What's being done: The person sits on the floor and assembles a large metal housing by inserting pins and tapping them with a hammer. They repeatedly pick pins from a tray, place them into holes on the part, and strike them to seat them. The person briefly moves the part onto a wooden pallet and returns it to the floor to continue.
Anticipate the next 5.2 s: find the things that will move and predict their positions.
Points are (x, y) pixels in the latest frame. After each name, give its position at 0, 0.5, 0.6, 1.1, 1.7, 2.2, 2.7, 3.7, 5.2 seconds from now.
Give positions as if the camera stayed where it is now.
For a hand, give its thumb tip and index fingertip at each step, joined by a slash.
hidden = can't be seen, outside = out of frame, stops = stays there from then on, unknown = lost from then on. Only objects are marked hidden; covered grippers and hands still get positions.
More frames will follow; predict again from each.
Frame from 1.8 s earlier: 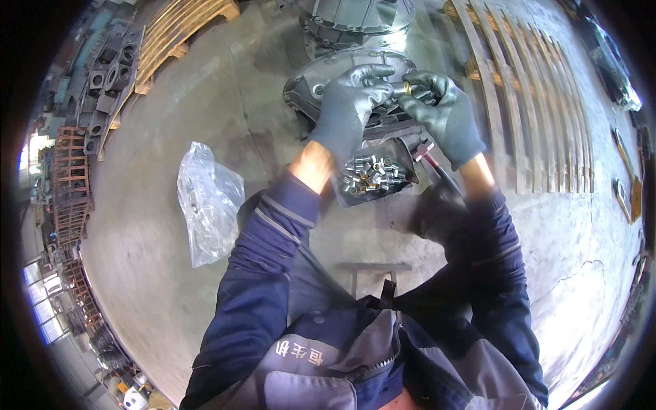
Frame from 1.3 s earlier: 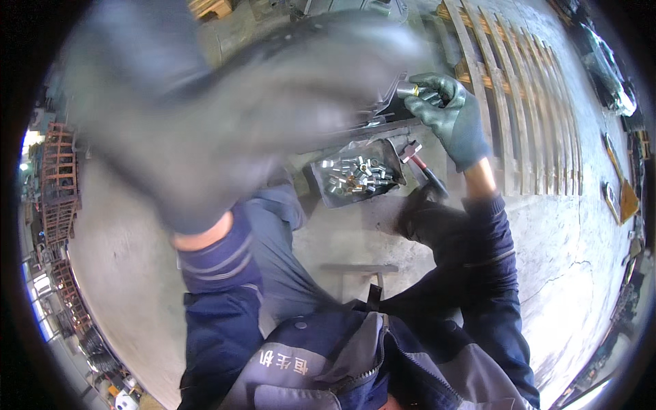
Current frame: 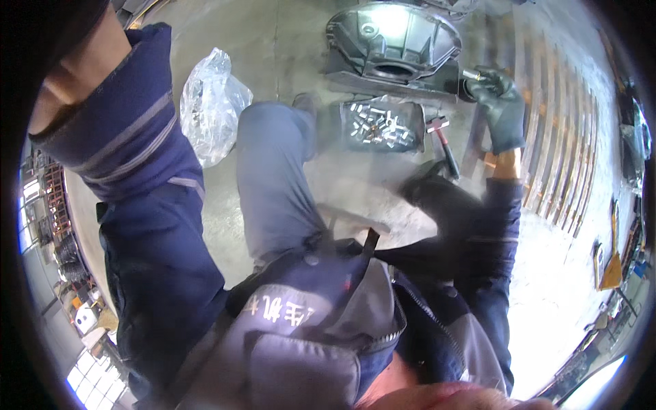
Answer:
brass-lined metal bushing: (472, 75) (475, 84) (478, 90) (496, 100) (497, 106) (499, 110) (507, 109) hidden hidden
round black oil cup: (466, 90) (466, 90) (466, 90) (466, 90) (466, 90) (469, 91) (463, 97) (392, 170) (460, 133)
right hand: (473, 83)/(476, 71) (474, 91)/(477, 79) (476, 94)/(482, 85) (488, 93)/(494, 98) (494, 101)/(497, 107) (499, 108)/(501, 113) (506, 109)/(509, 111) (442, 169)/(444, 170) (466, 134)/(469, 135)

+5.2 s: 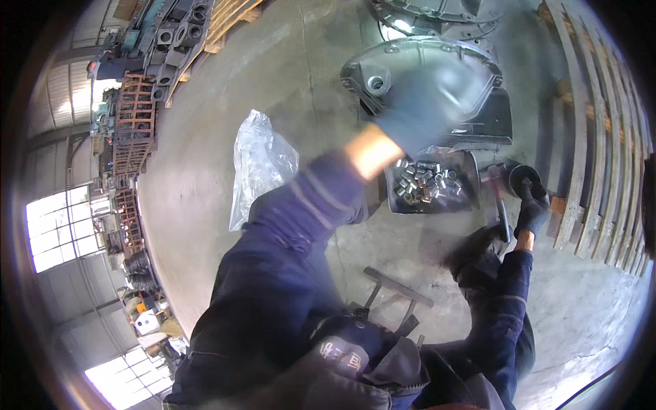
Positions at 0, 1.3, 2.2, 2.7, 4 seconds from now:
brass-lined metal bushing: hidden (529, 183) (522, 179) (538, 173) (377, 80)
left hand: (466, 91)/(460, 88) (343, 32)/(347, 32) (327, 32)/(330, 27) (366, 38)/(365, 34) (387, 43)/(388, 45)
right hand: (527, 181)/(531, 180) (525, 180)/(532, 182) (523, 181)/(527, 180) (536, 171)/(542, 166) (393, 81)/(404, 67)

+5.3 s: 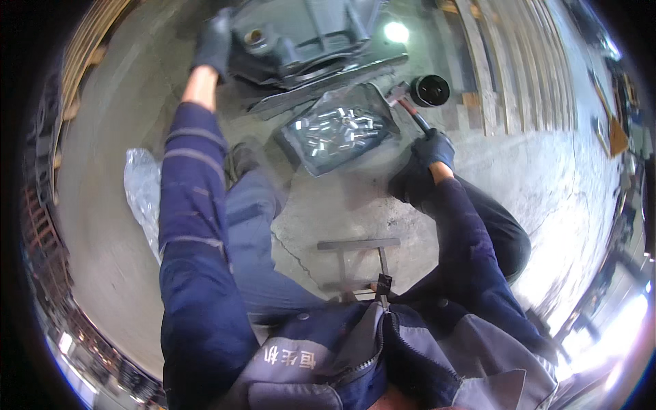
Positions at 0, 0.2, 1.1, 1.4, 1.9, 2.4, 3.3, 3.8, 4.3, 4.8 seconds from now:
hammer with red and black handle: (411, 111) (409, 111) (431, 100) (387, 58) (308, 30) (316, 27) (341, 159) (325, 169) stops
left hand: (225, 14)/(236, 14) (214, 17)/(222, 12) (242, 4)/(241, 18) (247, 1)/(244, 15) (247, 1)/(247, 14) (251, 1)/(249, 15) (237, 4)/(237, 15) (222, 6)/(227, 17) (213, 8)/(218, 13) (226, 4)/(230, 15)
right hand: (420, 140)/(429, 135) (416, 136)/(425, 131) (423, 129)/(425, 135) (380, 121)/(379, 110) (322, 75)/(340, 53) (331, 75)/(338, 46) (333, 179)/(335, 183) (350, 142)/(352, 137) (360, 129)/(358, 120) (315, 142)/(321, 134)

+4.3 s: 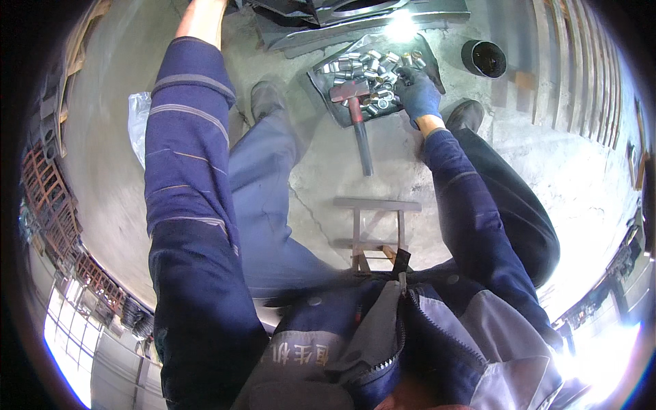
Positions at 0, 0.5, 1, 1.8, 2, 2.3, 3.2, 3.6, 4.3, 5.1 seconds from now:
hammer with red and black handle: (358, 119) (358, 119) (358, 119) (358, 119) (358, 119) (358, 119) (358, 119) (338, 111) hidden outside
right hand: (399, 82)/(398, 71) (346, 88)/(353, 80) (357, 79)/(363, 76) outside outside outside (357, 137)/(353, 140) (335, 125)/(330, 126) (541, 21)/(534, 2) (419, 11)/outside

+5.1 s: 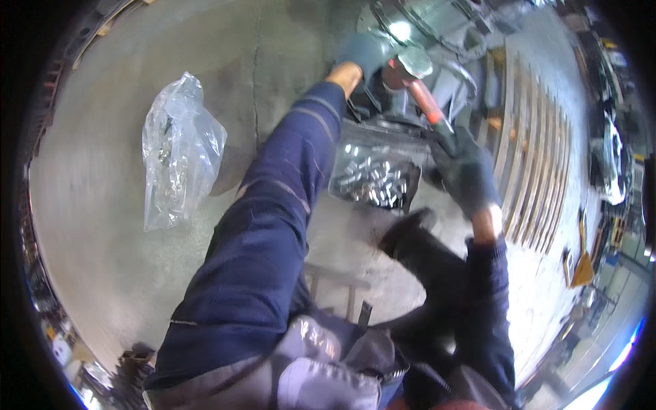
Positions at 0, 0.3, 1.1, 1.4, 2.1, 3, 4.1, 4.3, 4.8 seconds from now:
hammer with red and black handle: (424, 98) (619, 100) (475, 79) (527, 93) (457, 79) (434, 101) (430, 108) (527, 49) (480, 62)
right hand: (441, 144)/(448, 134) (538, 93)/(529, 82) (478, 130)/(483, 117) (510, 121)/(502, 111) (475, 133)/(475, 118) (452, 135)/(453, 125) (441, 143)/(453, 134) (516, 114)/(514, 109) (489, 129)/(496, 127)

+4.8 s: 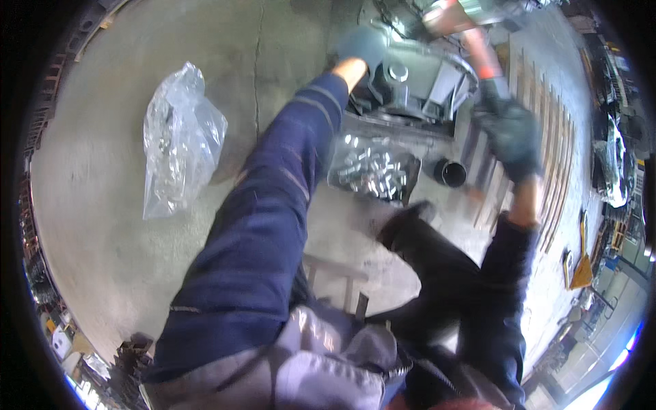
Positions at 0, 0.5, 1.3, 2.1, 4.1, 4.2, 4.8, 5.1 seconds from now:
hammer with red and black handle: (480, 53) (428, 99) (420, 161) (380, 184) stops
large gray metal housing: (413, 82) (413, 82) (413, 82) (410, 85) (416, 87) (414, 89) (428, 87) (425, 84)
left hand: (382, 40)/(375, 43) (380, 31)/(374, 32) (382, 26)/(367, 38) (354, 46)/(352, 46) (389, 27)/(371, 33) (369, 31)/(352, 42) (414, 32)/(391, 43) (408, 28)/(386, 37)
right hand: (489, 120)/(496, 120) (437, 150)/(445, 142) (399, 191)/(401, 195) (399, 135)/(416, 126) (421, 121)/(406, 110) (424, 120)/(411, 108) (451, 121)/(422, 107) (449, 122)/(417, 108)

